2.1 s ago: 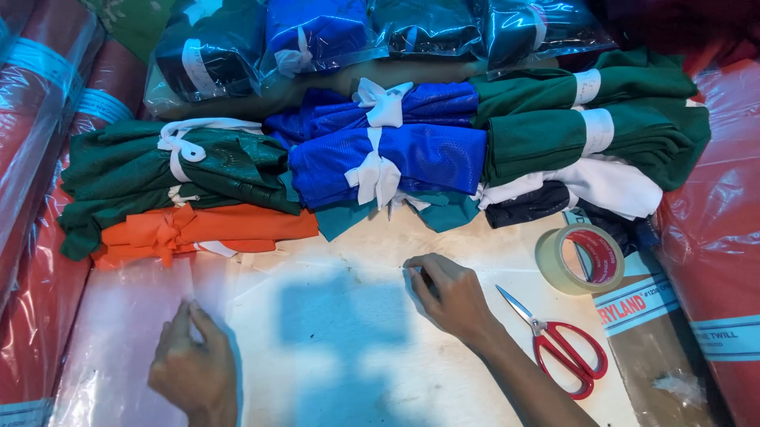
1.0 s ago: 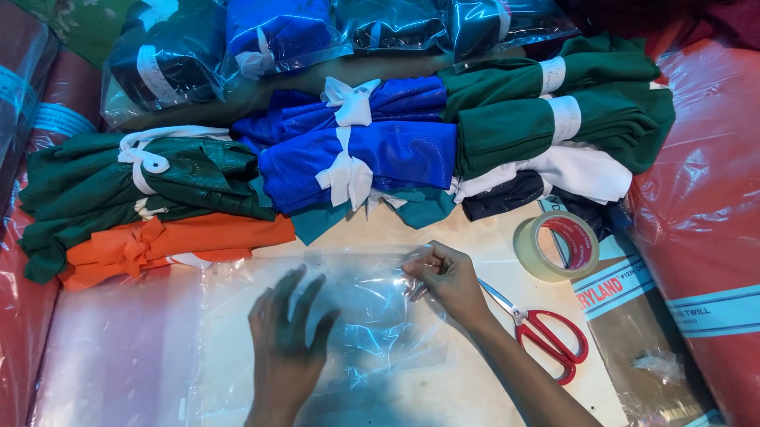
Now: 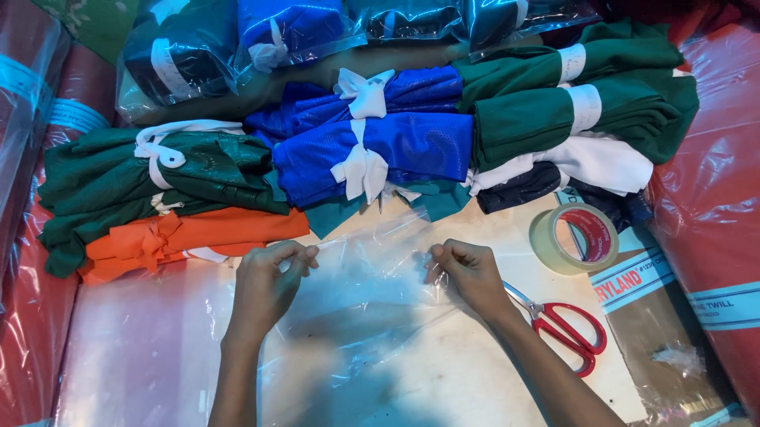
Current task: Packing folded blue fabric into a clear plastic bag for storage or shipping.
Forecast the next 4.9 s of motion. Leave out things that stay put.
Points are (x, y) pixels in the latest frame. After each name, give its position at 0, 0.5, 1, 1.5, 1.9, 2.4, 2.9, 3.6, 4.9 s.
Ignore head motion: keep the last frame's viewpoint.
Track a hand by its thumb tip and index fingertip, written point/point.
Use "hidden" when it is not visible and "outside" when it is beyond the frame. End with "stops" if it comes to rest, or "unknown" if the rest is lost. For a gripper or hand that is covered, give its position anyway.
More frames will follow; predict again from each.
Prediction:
clear plastic bag: (356, 311) (357, 310) (361, 334) (316, 327) (139, 347) (145, 339) stops
folded blue fabric bundle with white tie: (372, 154) (372, 154) (372, 154) (372, 154) (372, 154) (370, 143) (380, 257) (404, 279) (395, 303)
left hand: (317, 251)/(316, 268) (306, 236)/(309, 246) (340, 256)/(345, 260) (315, 267)/(316, 267) (177, 291)/(171, 294) (283, 306)/(267, 277) (291, 321)/(273, 282) (406, 296)/(398, 282) (387, 325)/(381, 316)
right hand: (427, 245)/(429, 272) (435, 255)/(442, 257) (382, 297)/(363, 297) (363, 289)/(325, 300) (396, 193)/(412, 117) (374, 154)/(374, 107) (395, 288)/(413, 223) (429, 253)/(413, 244) (389, 283)/(382, 285)

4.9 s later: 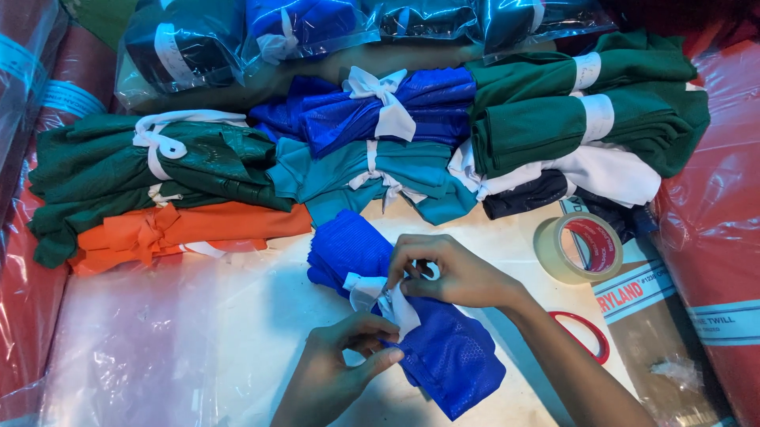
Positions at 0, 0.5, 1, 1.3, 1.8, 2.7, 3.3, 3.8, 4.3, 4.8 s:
folded blue fabric bundle with white tie: (401, 311) (395, 311) (398, 309) (401, 309) (404, 308) (434, 284) (370, 278) (369, 280) (364, 279) (362, 278)
left hand: (395, 334)/(387, 324) (357, 283)/(356, 270) (371, 299)/(379, 277) (363, 298)/(369, 287) (374, 304)/(372, 273) (394, 300)/(378, 258) (351, 278)/(337, 250) (405, 289)/(388, 243) (448, 246)/(428, 254) (445, 241)/(422, 233)
right hand: (399, 292)/(392, 294) (383, 314)/(385, 286) (389, 300)/(391, 280) (401, 298)/(393, 286) (395, 309)/(396, 279) (472, 250)/(437, 278) (473, 248)/(459, 232) (487, 243)/(480, 249) (446, 262)/(455, 246) (452, 259)/(462, 235)

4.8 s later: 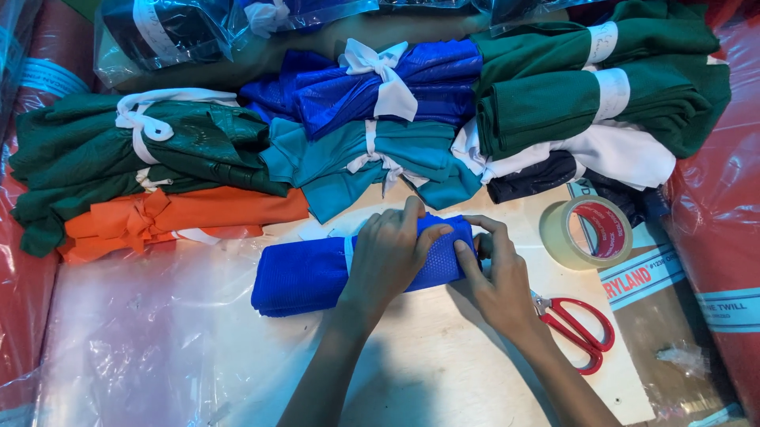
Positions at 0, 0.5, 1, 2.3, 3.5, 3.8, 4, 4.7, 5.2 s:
folded blue fabric bundle with white tie: (362, 266) (365, 262) (367, 265) (378, 236) (374, 271) (375, 284) (368, 282) (397, 329) (394, 351)
left hand: (449, 226)/(425, 219) (353, 256)/(334, 223) (368, 276)/(332, 229) (413, 228)/(389, 188) (313, 212)/(341, 201) (310, 225)/(335, 206) (302, 220)/(324, 205) (365, 242)/(370, 214) (407, 258)/(412, 217)
right hand: (457, 245)/(467, 220) (401, 273)/(406, 225) (398, 260)/(410, 211) (494, 218)/(489, 160) (427, 333)/(416, 281) (436, 355)/(422, 300) (440, 354)/(434, 284) (461, 347)/(424, 333) (416, 378)/(375, 311)

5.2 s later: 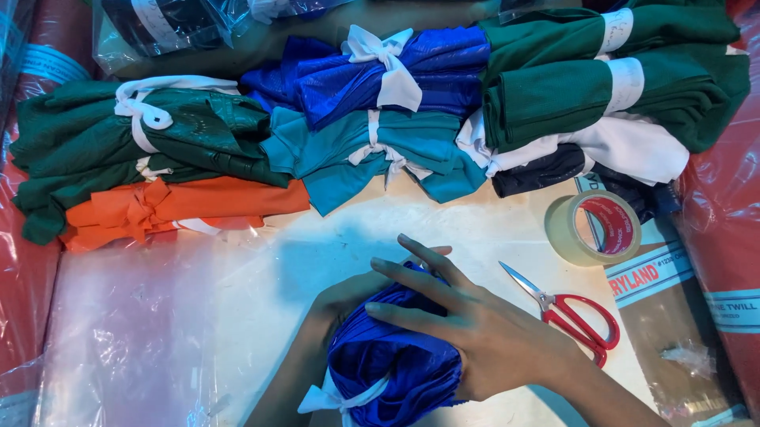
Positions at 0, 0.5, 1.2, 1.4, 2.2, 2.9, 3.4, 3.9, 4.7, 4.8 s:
clear plastic bag: (133, 324) (133, 324) (215, 309) (258, 299) (265, 298) (273, 276) (258, 292) (270, 293) (264, 292) (265, 302)
folded blue fabric bundle with white tie: (394, 350) (385, 338) (470, 248) (502, 239) (470, 264) (456, 272) (489, 253) (468, 271) (432, 280) (436, 276)
left hand: (409, 256)/(415, 213) (329, 226)/(317, 214) (359, 257)/(351, 247) (399, 258)/(398, 243) (422, 254)/(416, 227) (421, 260)/(417, 224) (393, 254)/(371, 210) (407, 269)/(371, 206) (458, 325)/(466, 281) (465, 346)/(464, 288)
right hand: (416, 377)/(374, 310) (401, 361)/(379, 300) (462, 295)/(500, 199) (499, 284)/(544, 182) (464, 316)/(481, 221) (450, 306)/(478, 218) (509, 285)/(529, 210) (464, 316)/(503, 224) (435, 322)/(461, 250) (433, 324)/(462, 244)

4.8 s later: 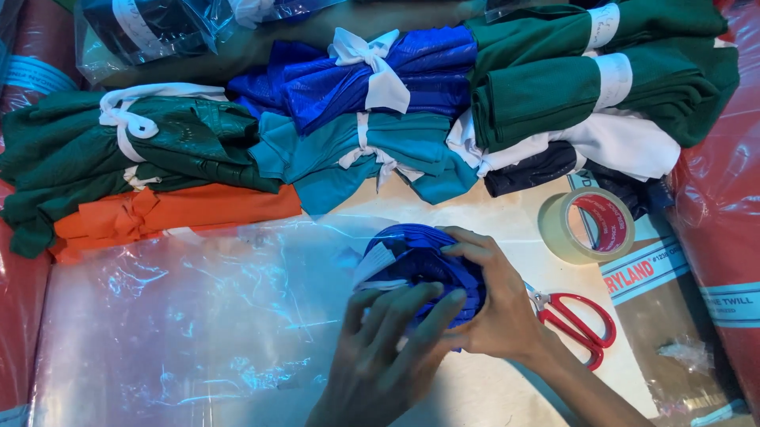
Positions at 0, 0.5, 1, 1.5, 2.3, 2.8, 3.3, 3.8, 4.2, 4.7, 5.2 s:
clear plastic bag: (243, 314) (241, 318) (241, 323) (263, 302) (300, 260) (329, 253) (383, 263) (394, 273) (404, 281) (404, 280) (398, 280)
folded blue fabric bundle with white tie: (422, 280) (402, 297) (416, 301) (405, 294) (408, 263) (392, 280) (362, 262) (334, 260) (341, 265) (349, 264) (349, 276)
left hand: (452, 350)/(447, 292) (408, 370)/(385, 243) (425, 375)/(395, 248) (425, 377)/(435, 259) (282, 367)/(259, 365) (392, 319)/(358, 278) (454, 304)/(446, 296) (445, 321)/(438, 295) (454, 399)/(461, 376) (320, 227)/(295, 217) (309, 255)/(256, 203)
right hand: (420, 328)/(447, 246) (401, 346)/(407, 255) (434, 372)/(437, 226) (426, 342)/(438, 267) (439, 296)/(449, 247) (426, 325)/(440, 263) (404, 319)/(410, 230) (364, 274)/(365, 208) (438, 276)/(406, 281) (420, 286)/(405, 263) (432, 296)/(415, 282)

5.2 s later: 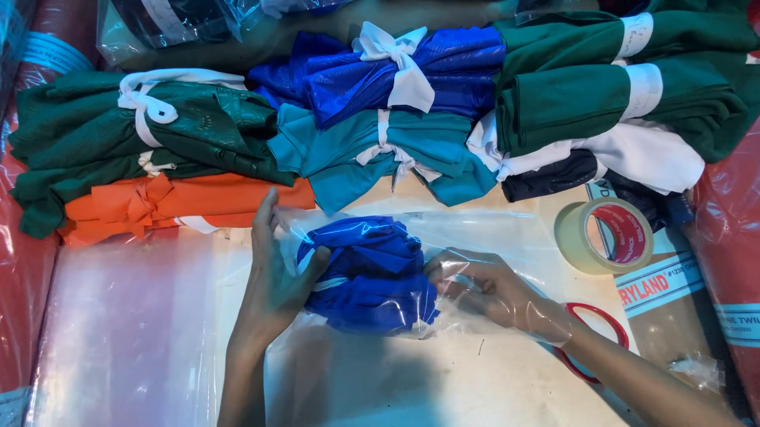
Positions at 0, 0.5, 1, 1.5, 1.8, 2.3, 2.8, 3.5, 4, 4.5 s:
clear plastic bag: (416, 279) (423, 285) (421, 289) (425, 287) (424, 290) (420, 285) (424, 284) (412, 220) (388, 219) (410, 221)
folded blue fabric bundle with white tie: (366, 273) (362, 283) (360, 288) (370, 284) (360, 284) (358, 285) (360, 290) (399, 289) (408, 302) (414, 297)
left hand: (329, 248)/(273, 193) (322, 261)/(289, 196) (331, 273)/(280, 194) (373, 284)/(316, 210) (433, 322)/(441, 279) (416, 258)/(406, 200) (376, 289)/(373, 231) (388, 282)/(361, 242) (355, 270)/(355, 228) (346, 288)/(354, 228)
right hand: (448, 297)/(430, 282) (433, 279)/(424, 291) (437, 302)/(407, 296) (429, 304)/(401, 285) (427, 320)/(400, 296) (424, 316)/(402, 310) (424, 315)/(402, 314) (531, 274)/(512, 201) (458, 269)/(427, 241) (445, 228)/(442, 232)

